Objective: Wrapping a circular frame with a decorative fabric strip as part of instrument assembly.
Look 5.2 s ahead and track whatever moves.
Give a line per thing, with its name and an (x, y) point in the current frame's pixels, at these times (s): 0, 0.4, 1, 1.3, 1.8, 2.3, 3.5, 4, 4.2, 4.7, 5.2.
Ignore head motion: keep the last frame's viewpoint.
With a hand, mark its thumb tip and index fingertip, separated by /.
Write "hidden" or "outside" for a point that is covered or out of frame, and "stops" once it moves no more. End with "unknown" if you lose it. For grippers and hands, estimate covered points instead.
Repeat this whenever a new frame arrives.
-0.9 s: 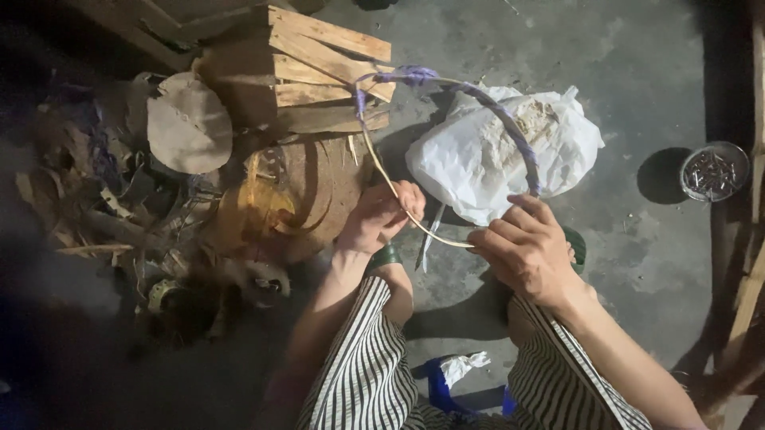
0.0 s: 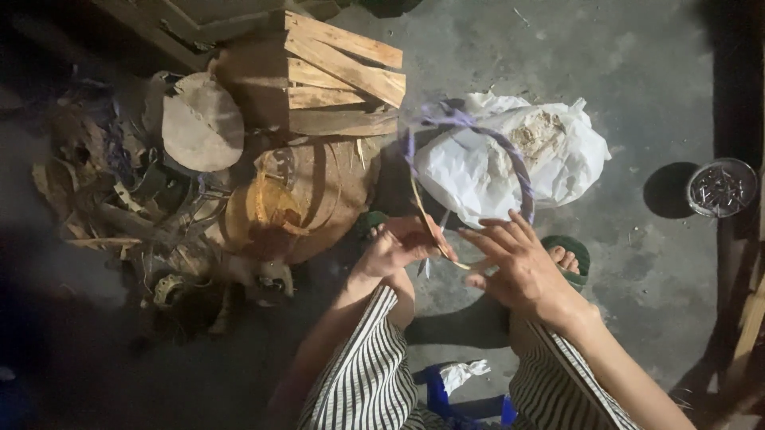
bamboo hoop wrapped with purple fabric strip: (470, 191) (507, 215) (526, 219) (540, 214) (521, 213) (511, 215) (510, 206) (507, 210) (509, 215) (512, 213) (511, 194)
left hand: (442, 254)/(443, 248) (468, 270)/(473, 268) (472, 253)/(486, 233) (415, 187)/(438, 187) (451, 176)/(461, 204) (444, 184)/(461, 207) (433, 188)/(451, 212) (425, 188)/(445, 207) (428, 188)/(450, 213) (435, 187)/(458, 209) (436, 204)/(465, 223)
right hand: (466, 274)/(465, 235) (453, 246)/(471, 182) (455, 246)/(440, 222) (468, 235)/(452, 210) (464, 245)/(454, 241) (468, 249)/(459, 255) (466, 249)/(463, 247) (466, 246)/(459, 252) (464, 249)/(462, 260) (466, 247)/(462, 257) (456, 249)/(459, 254)

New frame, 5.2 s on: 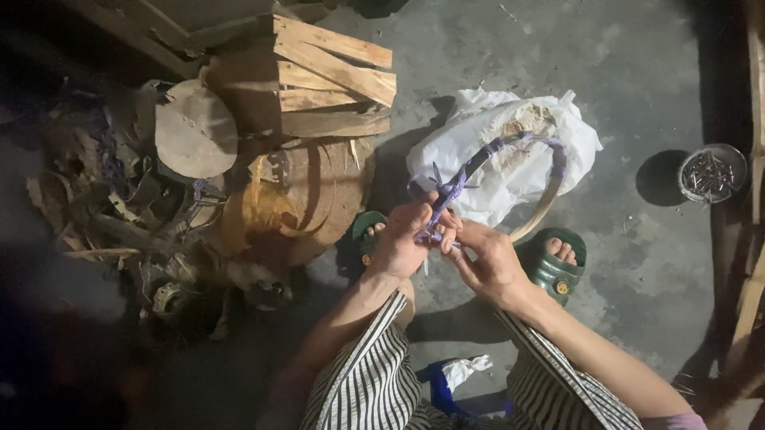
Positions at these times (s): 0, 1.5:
bamboo hoop wrapped with purple fabric strip: (496, 191) (479, 186)
left hand: (422, 204)/(452, 221) (377, 173)/(372, 190)
right hand: (445, 248)/(447, 252) (631, 160)/(557, 148)

